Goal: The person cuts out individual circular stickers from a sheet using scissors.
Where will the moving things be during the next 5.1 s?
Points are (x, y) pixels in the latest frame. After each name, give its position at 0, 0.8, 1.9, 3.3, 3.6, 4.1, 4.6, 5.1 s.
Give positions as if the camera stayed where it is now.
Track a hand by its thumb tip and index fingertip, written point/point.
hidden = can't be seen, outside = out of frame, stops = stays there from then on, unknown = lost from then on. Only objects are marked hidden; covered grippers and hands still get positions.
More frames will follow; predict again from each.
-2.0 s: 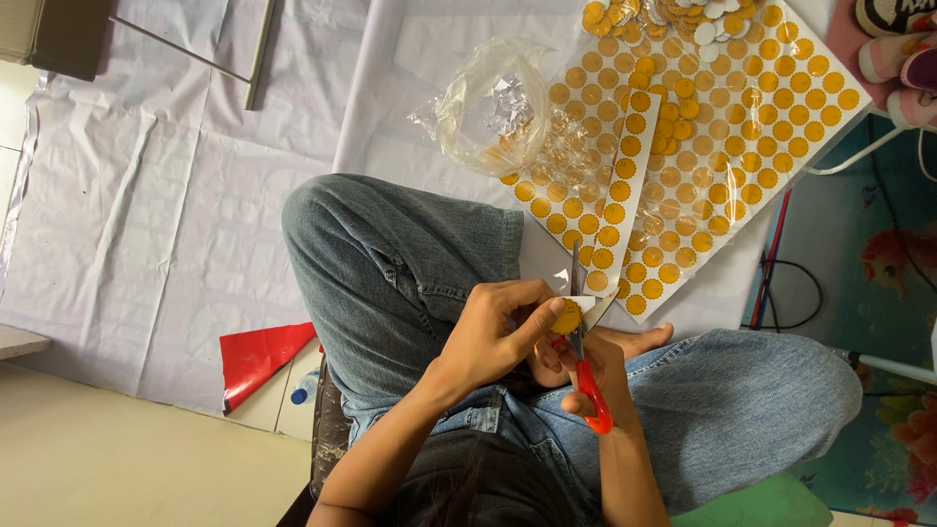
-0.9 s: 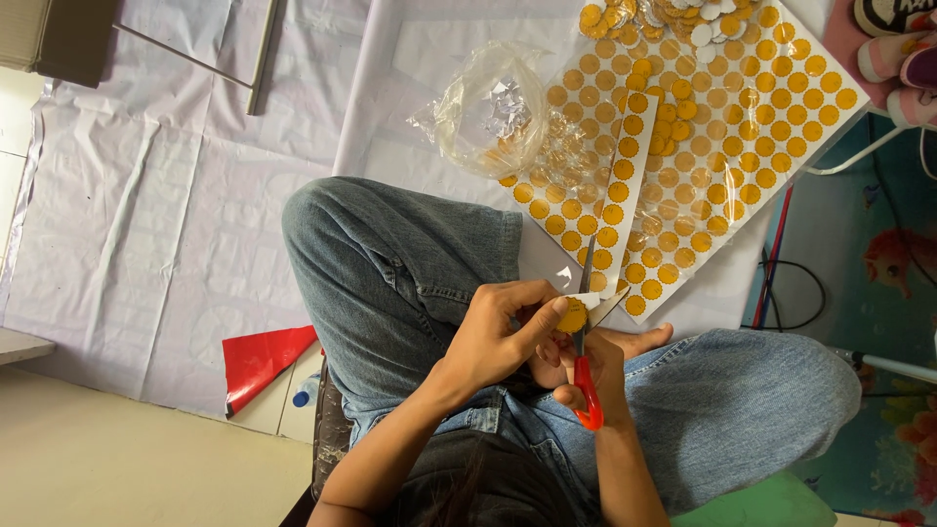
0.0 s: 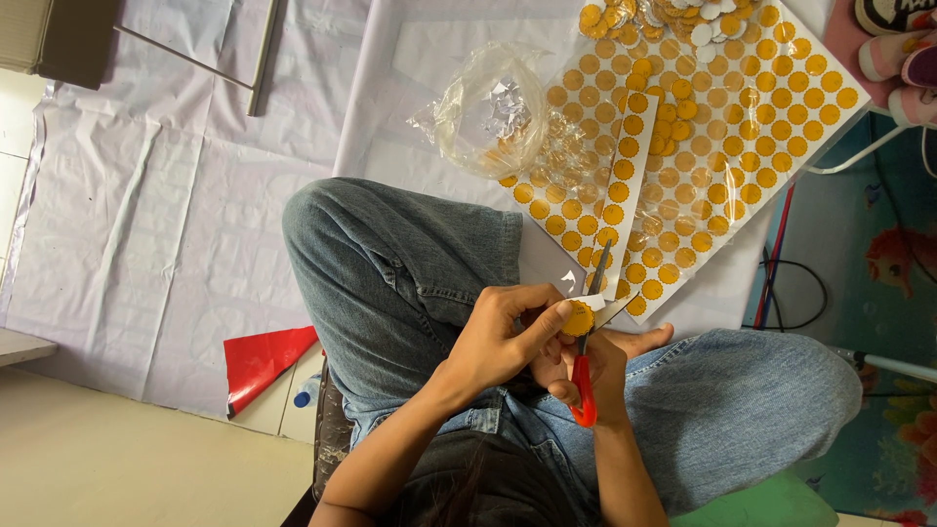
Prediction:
round yellow sticker: (577, 318) (561, 299) (559, 288) (557, 297) (556, 297) (556, 299) (561, 299) (564, 301)
left hand: (573, 303)/(570, 333) (559, 301)/(547, 300) (564, 286)/(562, 303) (557, 296)/(551, 306) (557, 297)/(551, 306) (558, 298)/(554, 305) (565, 298)/(558, 312) (565, 299)/(557, 315)
right hand: (541, 392)/(558, 339) (552, 389)/(544, 358) (556, 352)/(548, 360) (551, 401)/(545, 349) (552, 404)/(546, 351) (547, 402)/(547, 350) (549, 401)/(549, 348) (548, 398)/(548, 341)

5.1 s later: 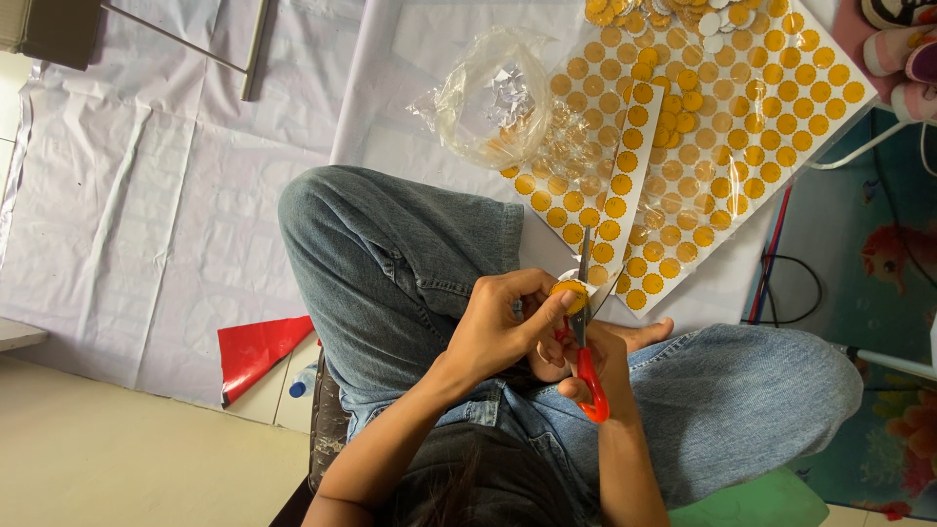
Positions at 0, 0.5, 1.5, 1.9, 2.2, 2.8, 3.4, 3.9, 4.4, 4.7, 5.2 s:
red-handled scissors: (580, 334) (583, 337) (583, 339) (584, 339) (583, 337) (575, 328) (529, 286) (533, 278) (541, 271) (539, 272) (567, 334)
round yellow sticker: (570, 297) (574, 305) (574, 308) (577, 309) (578, 308) (563, 294) (519, 242) (526, 226) (528, 233) (527, 237) (550, 291)
left hand: (570, 296)/(562, 312) (579, 306)/(567, 335) (579, 307)/(564, 347) (579, 307)/(563, 348) (583, 308)/(566, 349) (564, 289)/(551, 323) (538, 251)/(530, 258) (536, 233)/(529, 246) (538, 241)/(529, 254) (538, 244)/(532, 255) (566, 295)/(549, 318)
right hand: (550, 395)/(550, 337) (551, 397)/(557, 336) (549, 399)/(555, 337) (553, 395)/(558, 333) (543, 388)/(553, 337) (540, 368)/(550, 342) (503, 309)/(528, 270) (508, 312)/(509, 271) (526, 300)/(507, 285) (524, 310)/(513, 286) (570, 390)/(529, 336)

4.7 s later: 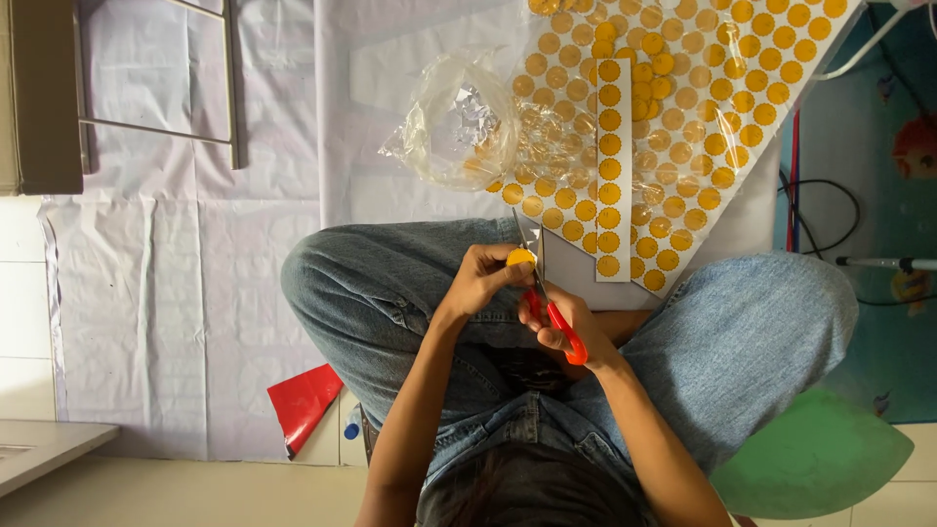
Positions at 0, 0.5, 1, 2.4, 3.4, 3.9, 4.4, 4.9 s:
red-handled scissors: (542, 294) (579, 365) (602, 428) (610, 456) (617, 464) (609, 442) (606, 435) (605, 434)
round yellow sticker: (521, 262) (549, 329) (574, 399) (580, 432) (582, 430) (579, 417) stops
left hand: (534, 266)/(531, 279) (566, 330)/(555, 355) (592, 399)/(564, 429) (602, 434)/(569, 468) (603, 434)/(590, 466) (602, 424)/(595, 445) stops
right hand: (535, 338)/(521, 310) (590, 431)/(543, 369) (611, 522)/(576, 444) outside/(579, 461) outside/(597, 484) outside/(585, 458) outside/(584, 454) outside/(587, 454)

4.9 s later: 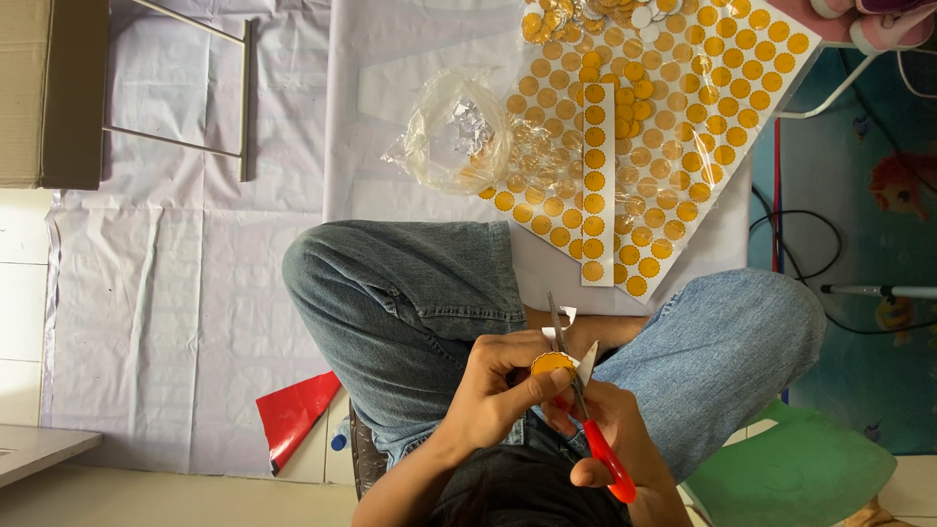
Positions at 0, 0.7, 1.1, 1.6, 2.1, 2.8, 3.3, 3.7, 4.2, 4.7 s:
red-handled scissors: (580, 400) (586, 396) (586, 395) (580, 380) (580, 373) (576, 373) (576, 375) (575, 376) (568, 362) (569, 329)
round yellow sticker: (552, 369) (559, 367) (560, 366) (558, 352) (559, 345) (556, 347) (556, 347) (558, 346) (554, 330) (558, 289)
left hand: (571, 370)/(566, 401) (562, 359)/(549, 390) (563, 357)/(553, 390) (560, 342)/(543, 380) (560, 336)/(532, 373) (556, 338)/(530, 374) (556, 340)/(538, 380) (558, 339)/(554, 379) (554, 324)/(531, 360) (536, 292)/(533, 319)
right hand: (583, 477)/(565, 425) (592, 471)/(559, 414) (587, 467)/(561, 417) (582, 448)/(553, 395) (578, 437)/(557, 392) (569, 438)/(552, 388) (566, 437)/(556, 394) (559, 434)/(548, 389) (544, 406)/(545, 376) (558, 365)/(546, 356)

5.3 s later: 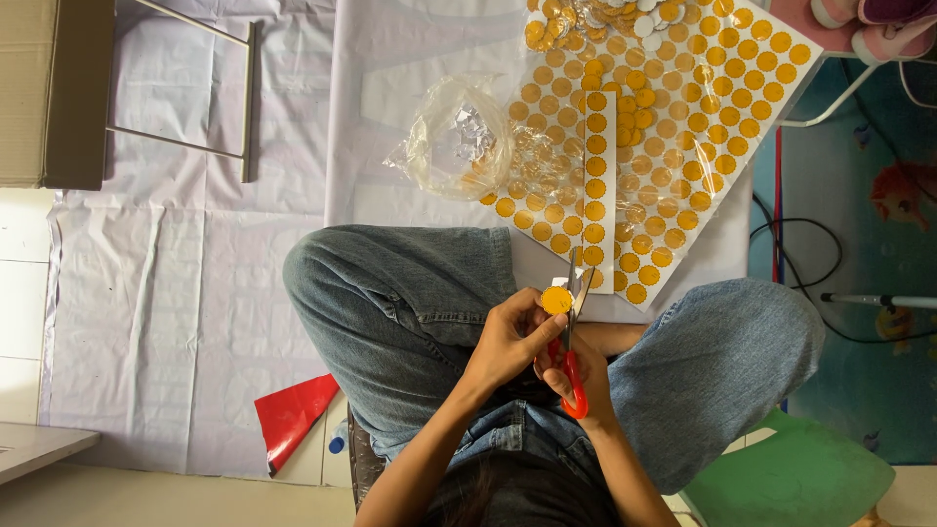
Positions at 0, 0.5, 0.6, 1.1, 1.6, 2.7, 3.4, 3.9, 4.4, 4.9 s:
red-handled scissors: (567, 340) (560, 344) (559, 344) (561, 341) (556, 344) (574, 353) (568, 365) (568, 371) stops
round yellow sticker: (555, 300) (544, 307) (542, 309) (546, 306) (542, 310) (558, 316) (548, 330) (546, 341) stops
left hand: (564, 317)/(547, 320) (554, 323)/(542, 325) (552, 323)/(539, 325) (542, 320)/(538, 329) (553, 323)/(541, 329) (547, 321)/(543, 338) (547, 321)/(522, 344) (549, 331)/(512, 352) stops
right hand: (543, 374)/(543, 356) (524, 381)/(530, 347) (526, 380)/(530, 346) (528, 381)/(533, 342) (524, 381)/(533, 345) (573, 400)/(536, 358) (568, 419)/(546, 392) (573, 432)/(534, 367) (579, 440)/(534, 368) (572, 433)/(555, 399)

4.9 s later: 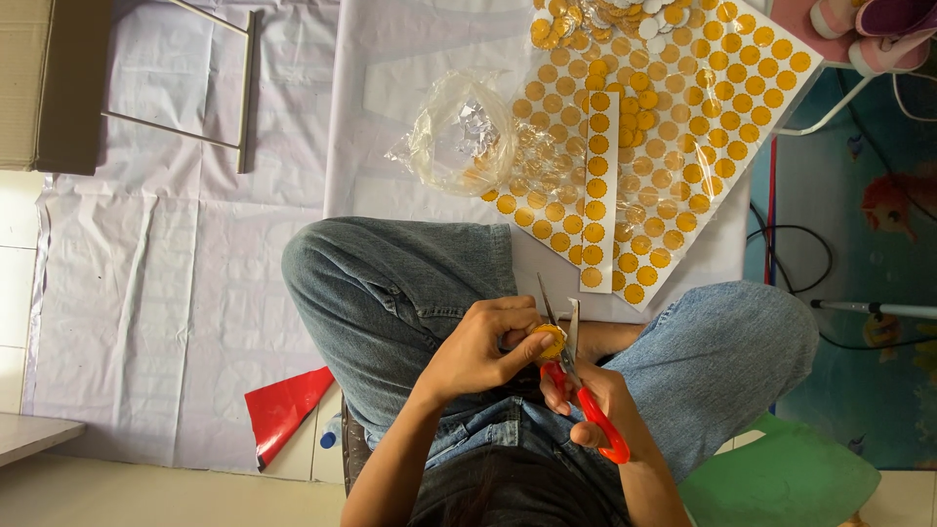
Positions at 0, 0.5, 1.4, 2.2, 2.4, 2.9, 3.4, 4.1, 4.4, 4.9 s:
red-handled scissors: (570, 372) (570, 373) (569, 376) (575, 379) (576, 380) (580, 383) stops
round yellow sticker: (548, 341) (550, 343) (546, 346) (550, 349) (554, 349) (559, 354) (558, 359) stops
left hand: (552, 334)/(513, 352) (553, 334)/(517, 352) (552, 338)/(527, 360) (557, 341)/(539, 363) (561, 341)/(540, 363) (566, 345)/(528, 364) (569, 352)/(529, 373) (570, 358)/(545, 372) (568, 355)/(525, 375) (568, 351)/(520, 369)
right hand: (573, 432)/(555, 398) (573, 431)/(556, 400) (574, 438)/(561, 406) (577, 440)/(575, 413) (577, 442)/(565, 409) (579, 445)/(573, 415) (592, 455)/(555, 403) (592, 457)/(567, 417) stops

